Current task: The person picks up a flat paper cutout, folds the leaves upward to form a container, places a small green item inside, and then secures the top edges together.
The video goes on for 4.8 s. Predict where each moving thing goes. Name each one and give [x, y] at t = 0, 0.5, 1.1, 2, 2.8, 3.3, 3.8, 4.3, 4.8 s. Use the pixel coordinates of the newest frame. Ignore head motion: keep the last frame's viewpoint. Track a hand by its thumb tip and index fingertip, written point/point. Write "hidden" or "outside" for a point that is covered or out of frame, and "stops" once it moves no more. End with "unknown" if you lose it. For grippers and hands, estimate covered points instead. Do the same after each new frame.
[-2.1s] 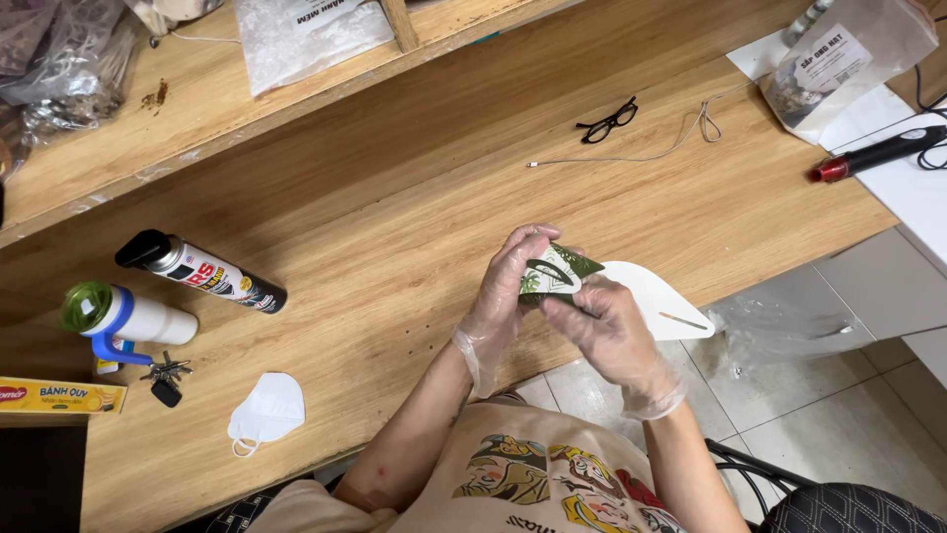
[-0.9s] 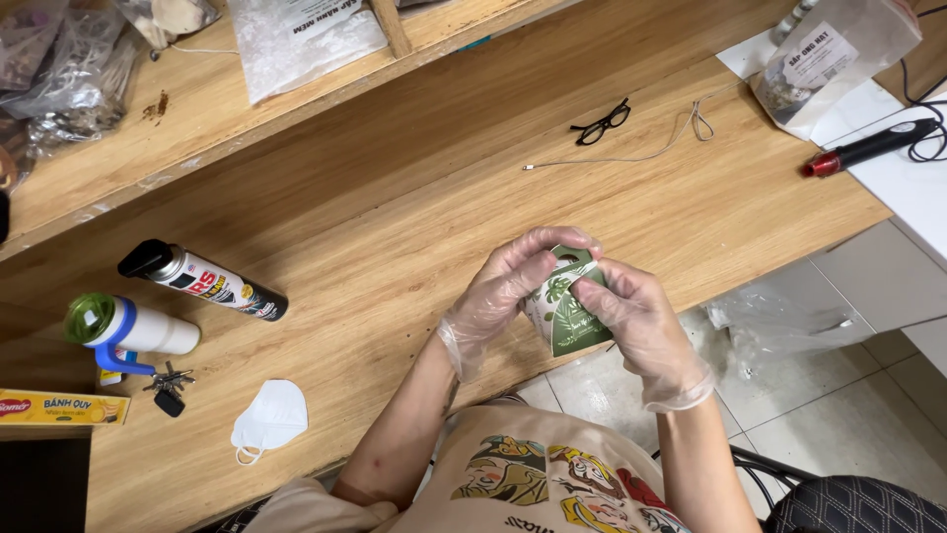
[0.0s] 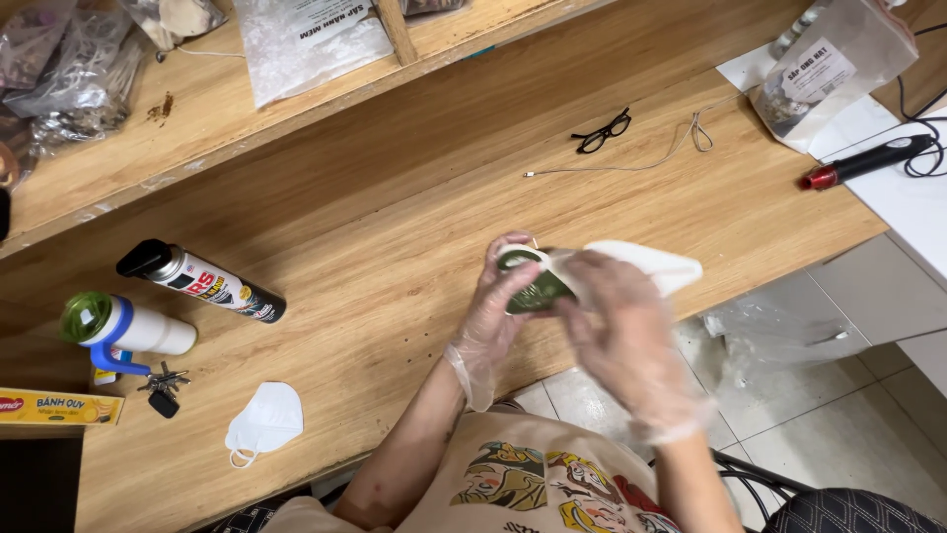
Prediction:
green and white folding paper box: [545, 280] [544, 278] [555, 278] [547, 301] [524, 286] [538, 296] [540, 289] [530, 297] [518, 271]
left hand: [534, 268]/[527, 235] [552, 276]/[530, 233] [508, 243]/[524, 233] [551, 261]/[557, 245] [498, 242]/[489, 232] [522, 258]/[515, 246] [517, 261]/[514, 262] [514, 264]/[513, 265] [470, 261]/[475, 253]
right hand: [564, 307]/[571, 276] [578, 278]/[608, 218] [572, 275]/[592, 223] [555, 271]/[566, 235] [570, 278]/[549, 235] [549, 295]/[543, 244] [562, 294]/[556, 243] [553, 301]/[546, 243] [577, 299]/[603, 222]

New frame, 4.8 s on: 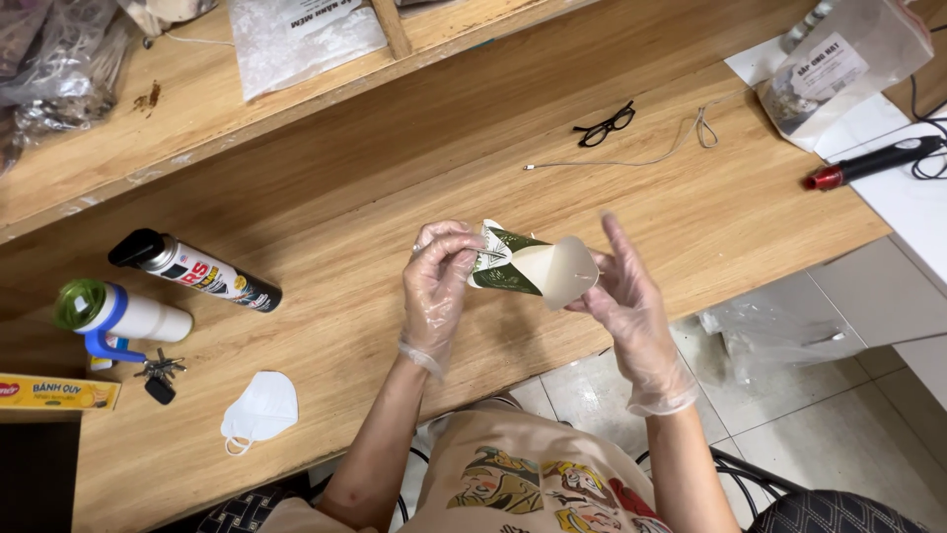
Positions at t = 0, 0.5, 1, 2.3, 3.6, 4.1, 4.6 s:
green and white folding paper box: [525, 265] [523, 280] [493, 301] [485, 288] [465, 292] [467, 292] [469, 264]
left hand: [475, 253]/[482, 245] [486, 285]/[482, 227] [470, 317]/[486, 248] [445, 266]/[473, 236] [450, 278]/[451, 267] [458, 287]/[459, 278] [461, 279]/[455, 268]
right hand: [585, 297]/[614, 218] [545, 331]/[563, 251] [527, 333]/[530, 307] [567, 340]/[591, 285] [474, 314]/[499, 262] [485, 302]/[498, 271] [475, 286]/[476, 283]

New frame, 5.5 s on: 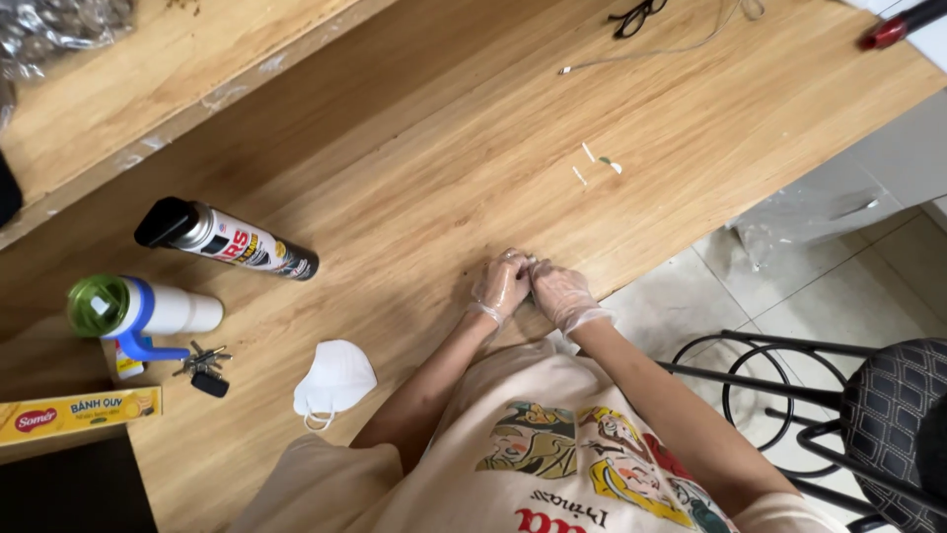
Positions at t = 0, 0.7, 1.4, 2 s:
green and white folding paper box: [530, 275] [528, 280] [533, 268] [578, 247]
left hand: [530, 268]/[532, 264] [522, 265]/[521, 266] [527, 258]/[521, 254] [561, 224]/[595, 224]
right hand: [540, 278]/[544, 273] [535, 276]/[540, 276] [540, 267]/[540, 262] [589, 233]/[591, 200]

